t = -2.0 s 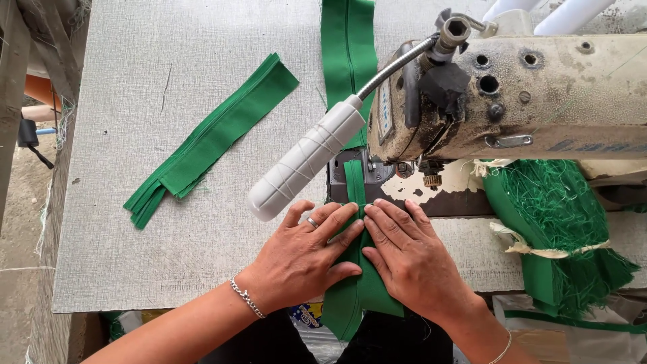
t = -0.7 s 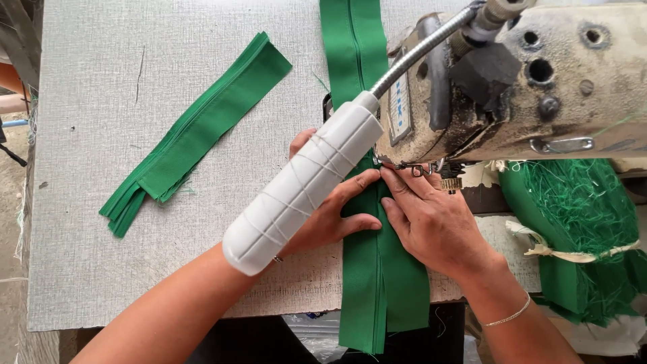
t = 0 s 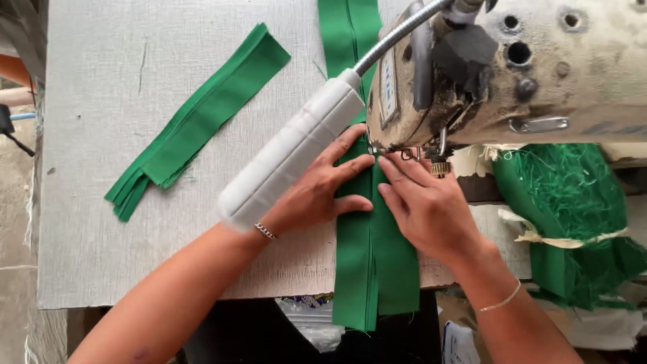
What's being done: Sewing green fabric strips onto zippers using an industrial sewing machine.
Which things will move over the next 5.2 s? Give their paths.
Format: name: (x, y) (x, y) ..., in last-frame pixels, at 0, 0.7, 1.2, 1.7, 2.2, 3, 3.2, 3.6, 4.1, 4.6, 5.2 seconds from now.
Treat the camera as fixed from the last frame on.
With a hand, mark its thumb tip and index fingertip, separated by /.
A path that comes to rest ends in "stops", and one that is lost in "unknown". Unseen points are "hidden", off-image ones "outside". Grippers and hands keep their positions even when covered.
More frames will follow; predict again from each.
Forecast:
green zipper with fabric strip: (356, 229) (356, 245) (355, 246) (357, 250) (354, 307) (359, 245) (360, 248) (359, 245) (360, 247) (355, 188) (354, 147)
green fabric strip: (396, 249) (403, 242) (399, 244) (399, 255) (402, 337) (404, 263) (399, 262) (401, 263) (398, 251) (392, 197) (390, 170)
left hand: (370, 212)/(373, 165) (373, 223)/(371, 170) (368, 222)/(371, 166) (375, 221)/(384, 191) outside/(404, 354) (364, 212)/(374, 180) (367, 214)/(373, 187) (361, 217)/(373, 194) (357, 224)/(376, 198) (363, 218)/(370, 195) (362, 217)/(368, 196)
right hand: (389, 194)/(387, 165) outside/(640, 185) (390, 258)/(425, 224) (386, 291)/(414, 219) (441, 310)/(456, 282) (418, 267)/(386, 257) (396, 274)/(378, 264) (398, 292)/(382, 278) (395, 288)/(379, 278) (387, 241)/(379, 229) (386, 216)/(377, 207)

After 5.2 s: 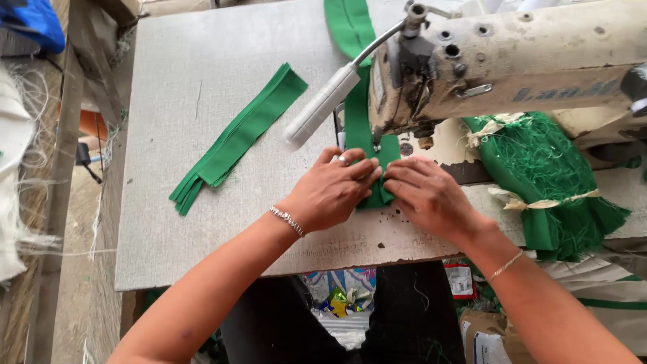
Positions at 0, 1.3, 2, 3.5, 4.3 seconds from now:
green zipper with fabric strip: (359, 136) (352, 123) (355, 82) (315, 70) (335, 79)
green fabric strip: (388, 150) (380, 147) (372, 67) (339, 68) (355, 75)
green zipper with fabric strip: (240, 135) (240, 135) (240, 135) (240, 135) (227, 150)
left hand: (369, 192)/(374, 176) (364, 207)/(371, 191) (360, 163)/(359, 145) (357, 161)/(350, 117) (276, 104)/(275, 106)
right hand: (390, 192)/(381, 184) (402, 198)/(382, 193) (437, 116)/(427, 109) (357, 42)/(349, 26) (391, 168)/(389, 142)

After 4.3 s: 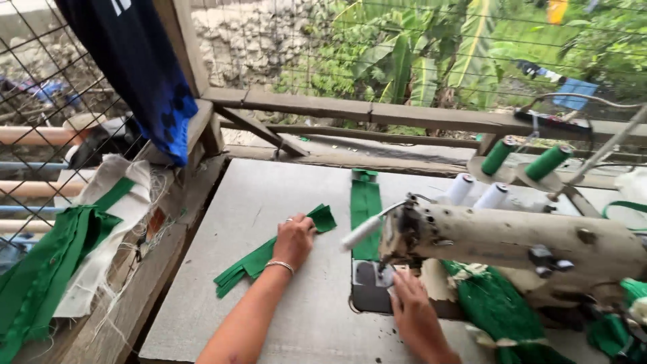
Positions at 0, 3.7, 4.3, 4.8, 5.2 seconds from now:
green zipper with fabric strip: (271, 253) (318, 317) stops
left hand: (313, 228)/(312, 229) outside outside outside outside
right hand: (393, 293)/(392, 272) outside outside outside outside

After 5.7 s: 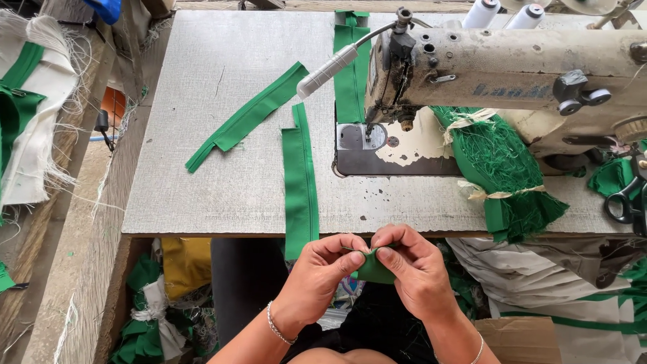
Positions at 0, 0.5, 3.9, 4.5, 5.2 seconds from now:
green zipper with fabric strip: (300, 183) (300, 183) (346, 193) (348, 201) (347, 208)
green fabric strip: (373, 269) (370, 288) (349, 255) (358, 243) (416, 308)
left hand: (364, 255)/(367, 256) (373, 285)/(350, 259) (348, 217)/(352, 215) (355, 205)/(357, 205) (353, 226)/(352, 189)
right hand: (382, 250)/(380, 249) (379, 282)/(380, 278) unknown

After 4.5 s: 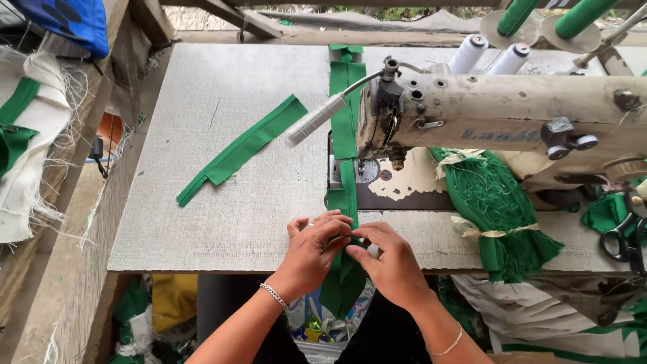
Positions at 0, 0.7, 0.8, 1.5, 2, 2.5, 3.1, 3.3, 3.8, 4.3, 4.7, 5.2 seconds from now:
green zipper with fabric strip: (341, 235) (339, 242) (342, 243) (338, 234) (340, 231) (343, 236) (343, 230) (343, 230) (343, 231) (350, 226) (355, 228) (353, 232)
green fabric strip: (351, 278) (410, 351) (393, 317) (367, 242) (367, 241) (368, 248) (366, 246) (366, 246) (365, 244) (378, 237) stops
left hand: (347, 239)/(350, 239) (346, 260)/(345, 221) (348, 263)/(348, 220) (346, 264)/(351, 212) (350, 263)/(352, 207) (352, 265)/(352, 208) (353, 259)/(349, 210) (353, 260)/(351, 209) (354, 260)/(351, 205) (362, 240)/(360, 185) (366, 228)/(363, 177) (365, 224)/(366, 175)
right hand: (349, 248)/(351, 232) (385, 327)/(397, 329) (362, 275)/(375, 279) (359, 201)/(365, 203) (358, 200)/(368, 190) (353, 217)/(353, 200) (354, 222)/(355, 199) (353, 222)/(355, 200) (354, 223)/(355, 200) (360, 207)/(359, 186) (365, 198)/(364, 178) (364, 193)/(365, 176)

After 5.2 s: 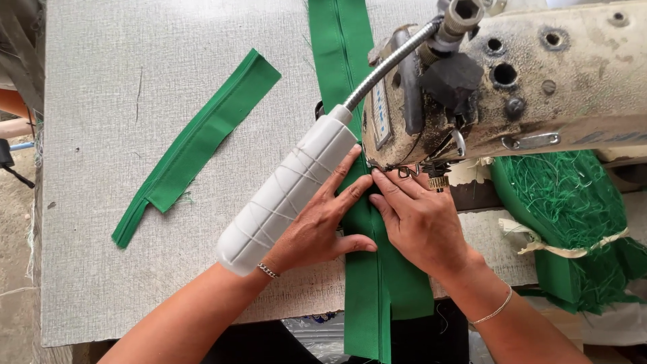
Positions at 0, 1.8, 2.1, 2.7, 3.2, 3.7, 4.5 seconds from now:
green zipper with fabric strip: (365, 257) (355, 257) (357, 246) (360, 259) (361, 276) (361, 265) (364, 260)
green fabric strip: (404, 265) (398, 247) (394, 237) (416, 286) (417, 284) (403, 278) (425, 276)
left hand: (381, 250)/(376, 173) (369, 242)/(372, 183) (369, 243)/(369, 186) (385, 242)/(393, 228) (409, 355)/(408, 340) (418, 358)/(391, 327) (370, 256)/(380, 208)

